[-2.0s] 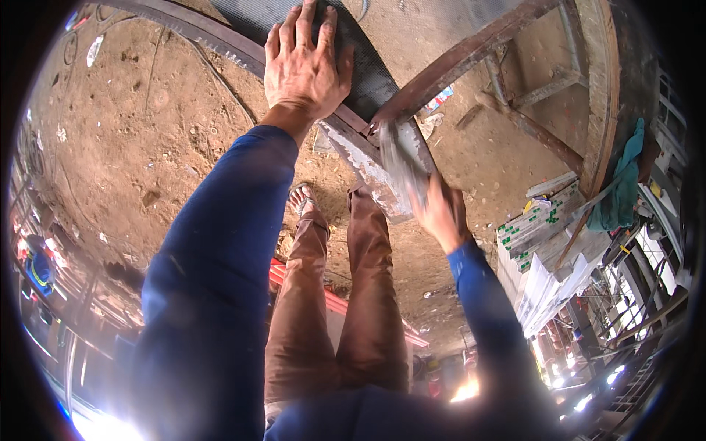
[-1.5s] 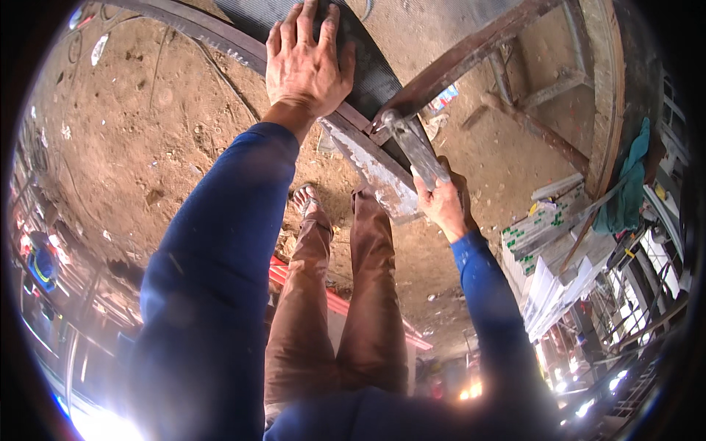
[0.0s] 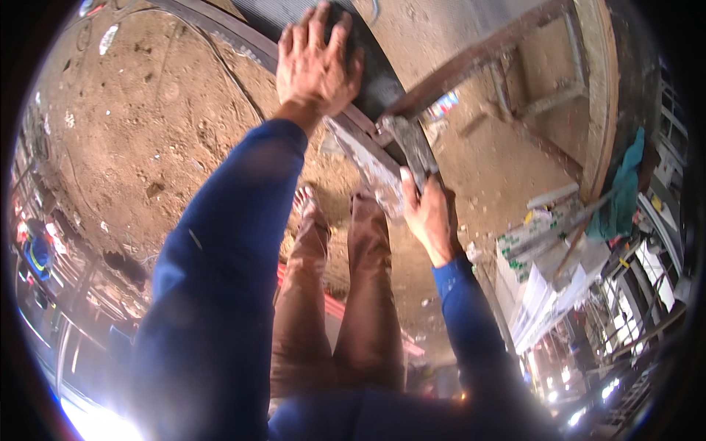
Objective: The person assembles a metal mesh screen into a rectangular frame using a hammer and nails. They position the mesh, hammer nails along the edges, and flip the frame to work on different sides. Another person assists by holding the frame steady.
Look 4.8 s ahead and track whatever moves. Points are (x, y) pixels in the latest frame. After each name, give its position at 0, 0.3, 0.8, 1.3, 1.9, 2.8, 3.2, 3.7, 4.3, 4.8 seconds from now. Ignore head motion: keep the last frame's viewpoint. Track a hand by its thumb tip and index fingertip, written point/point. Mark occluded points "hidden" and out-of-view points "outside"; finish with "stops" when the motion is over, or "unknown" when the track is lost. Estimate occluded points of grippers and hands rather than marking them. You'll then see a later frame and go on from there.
steel claw hammer: (418, 160) (443, 169) (406, 173) (470, 95) (462, 111) (434, 108) (446, 126) (449, 146) (446, 160) (458, 161)
rectangular mesh screen frame: (408, 24) (399, 7) outside outside outside outside outside outside outside outside
left hand: (359, 49)/(351, 10) (352, 50)/(343, 11) (348, 49)/(335, 10) unknown
right hand: (401, 185)/(417, 176) (421, 180)/(429, 183) (399, 192)/(411, 178) (473, 67)/(457, 78) (464, 75)/(457, 82) (444, 76)/(435, 85) (456, 88)/(452, 118) (465, 122)/(453, 132) (463, 139)/(456, 139) (470, 143)/(469, 142)

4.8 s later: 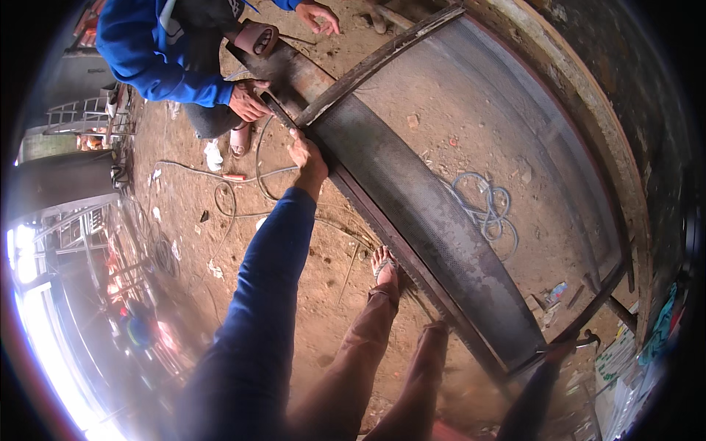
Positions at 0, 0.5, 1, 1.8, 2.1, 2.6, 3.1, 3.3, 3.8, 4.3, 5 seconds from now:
steel claw hammer: (568, 345) (569, 344) (539, 326) (357, 146) (352, 151) (366, 146) (334, 172) (345, 147) (330, 170) (350, 142) (353, 110)
rectangular mesh screen frame: (480, 182) (484, 181) (469, 163) (433, 146) (427, 138) (422, 139) (401, 134) stops
left hand: (287, 125)/(305, 131) (291, 122)/(298, 129) (300, 130)/(311, 135) (307, 125)/(316, 130) (302, 123)/(313, 128) (316, 118)/(316, 126) (313, 115)/(305, 124) (314, 110)/(316, 127) (312, 115)/(314, 126) stops
right hand: (576, 334)/(576, 326) (572, 334)/(577, 328) (526, 326)/(527, 325) (330, 156)/(356, 159) (339, 164)/(358, 158) (354, 160)/(373, 152) (353, 164)/(342, 153) (364, 149)/(354, 139) (351, 165)/(340, 153) (369, 139)/(360, 130) (351, 136)/(350, 133)

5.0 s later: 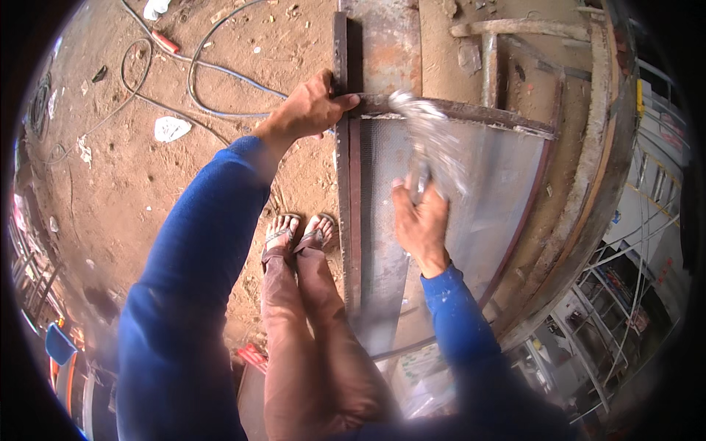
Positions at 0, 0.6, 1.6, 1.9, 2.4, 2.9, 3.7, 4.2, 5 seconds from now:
steel claw hammer: (422, 165) (400, 163) (352, 231) (320, 234) (289, 236) (309, 239) (438, 151) (442, 149) (437, 157)
rectangular mesh screen frame: (441, 232) (444, 235) (436, 227) (406, 218) (397, 219) (407, 208) stops
left hand: (364, 97)/(342, 90) (365, 106)/(344, 94) (337, 104)/(319, 95) (273, 119)/(266, 111) (250, 104)/(233, 71) (352, 82)/(316, 92) (359, 94)/(329, 103) (352, 94)/(324, 102) (356, 93)/(325, 99)
right hand: (398, 186)/(399, 181) (392, 185)/(393, 181) (332, 236)/(340, 233) (303, 240)/(311, 238) (277, 237)/(287, 236) (293, 233)/(304, 233) (459, 121)/(423, 144) (423, 140)/(426, 154) (455, 129)/(428, 155)

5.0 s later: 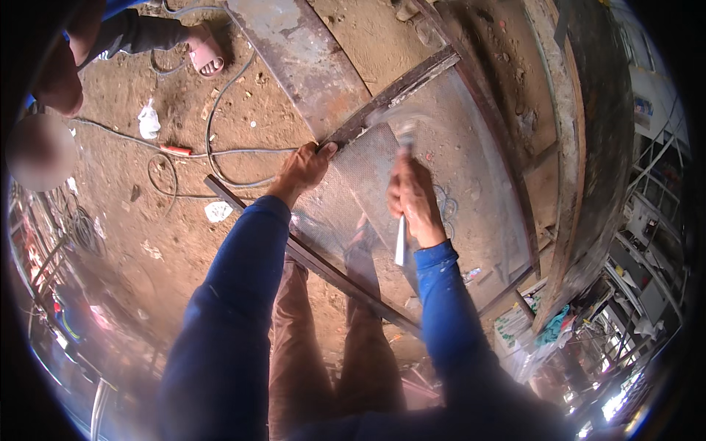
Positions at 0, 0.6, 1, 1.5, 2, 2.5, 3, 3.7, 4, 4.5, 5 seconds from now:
steel claw hammer: (405, 176) (415, 156) (394, 165) (400, 179) (409, 184) (399, 222) (400, 283) (357, 271) (379, 263) (392, 121) (406, 119)
rectangular mesh screen frame: (414, 209) (408, 207) (406, 203) (404, 206) (407, 205) (416, 206) (407, 218) (384, 233) (392, 226) (383, 221) (394, 224)
left hand: (333, 143)/(317, 153) (333, 145)/(319, 155) (332, 144)/(319, 153) (333, 143)/(319, 152) (337, 144)/(319, 151) (335, 144)/(318, 148) (315, 162)/(296, 177) (282, 187)/(273, 200) (319, 153)/(302, 147) (313, 143)/(298, 156) (319, 147)/(303, 159)
right hand: (408, 148)/(400, 175) (400, 150)/(400, 167) (381, 174)/(389, 179) (375, 190)/(383, 188) (370, 181)/(381, 181) (392, 211)/(392, 220) (392, 276)/(395, 283) (349, 263)/(353, 270) (376, 244)/(372, 257) (393, 92)/(390, 121) (397, 82)/(396, 116)

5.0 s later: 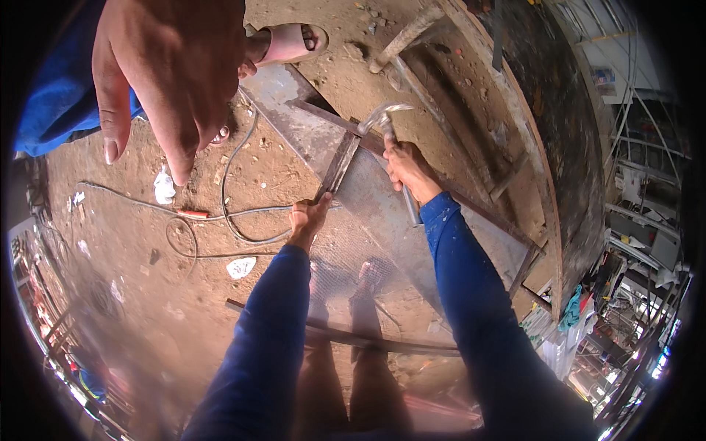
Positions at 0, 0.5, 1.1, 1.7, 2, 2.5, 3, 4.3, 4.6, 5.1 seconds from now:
steel claw hammer: (397, 160) (396, 162) (406, 152) (361, 183) (393, 173) (380, 177) (407, 315) (578, 260) stops
rectangular mesh screen frame: (403, 248) (402, 246) (397, 250) (397, 253) (394, 250) (399, 254) (413, 267) (398, 244) (401, 255) (422, 268)
left hand: (331, 195)/(317, 208) (331, 196)/(318, 207) (329, 198)/(318, 208) (330, 197)/(317, 211) (330, 196)/(317, 211) (332, 194)/(319, 210) (323, 191)/(318, 198) (267, 158)/(261, 145) (276, 176)/(280, 174) (267, 174)/(269, 182)
right hand: (386, 133)/(389, 159) (388, 130)/(392, 156) (396, 132)/(391, 160) (360, 188)/(372, 195) (369, 184)/(379, 187) (365, 183)/(376, 187) (396, 310)/(399, 315) (571, 258)/(573, 259) (555, 278)/(562, 275) (513, 294)/(505, 290)

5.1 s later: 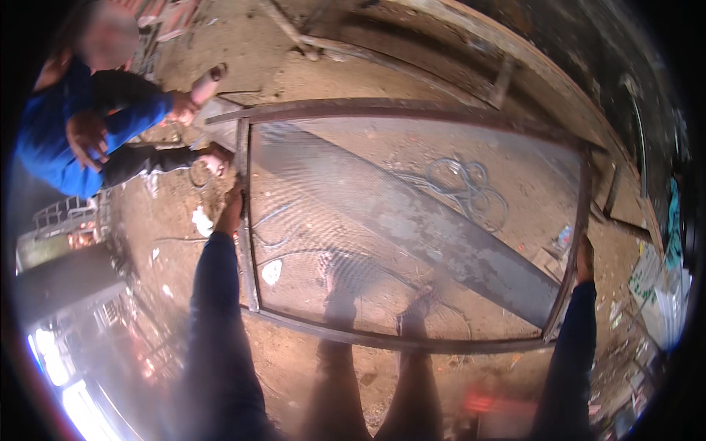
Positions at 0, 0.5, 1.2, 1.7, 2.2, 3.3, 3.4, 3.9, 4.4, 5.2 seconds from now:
rectangular mesh screen frame: (410, 226) (382, 265) (323, 357) hidden hidden (309, 284) (314, 283) (367, 252) (378, 262) (384, 261)
left hand: (236, 185)/(244, 192) (186, 215)/(197, 214) (119, 256)/(145, 250) (60, 209)/(77, 197) (40, 185)/(41, 164) (154, 182)/(163, 178) (159, 186)/(165, 178) (177, 286)/(209, 269) (227, 276)/(234, 275) (249, 286)/(263, 290)
right hand: (579, 231)/(571, 231) (564, 282)/(559, 276) (629, 377)/(631, 357) unknown

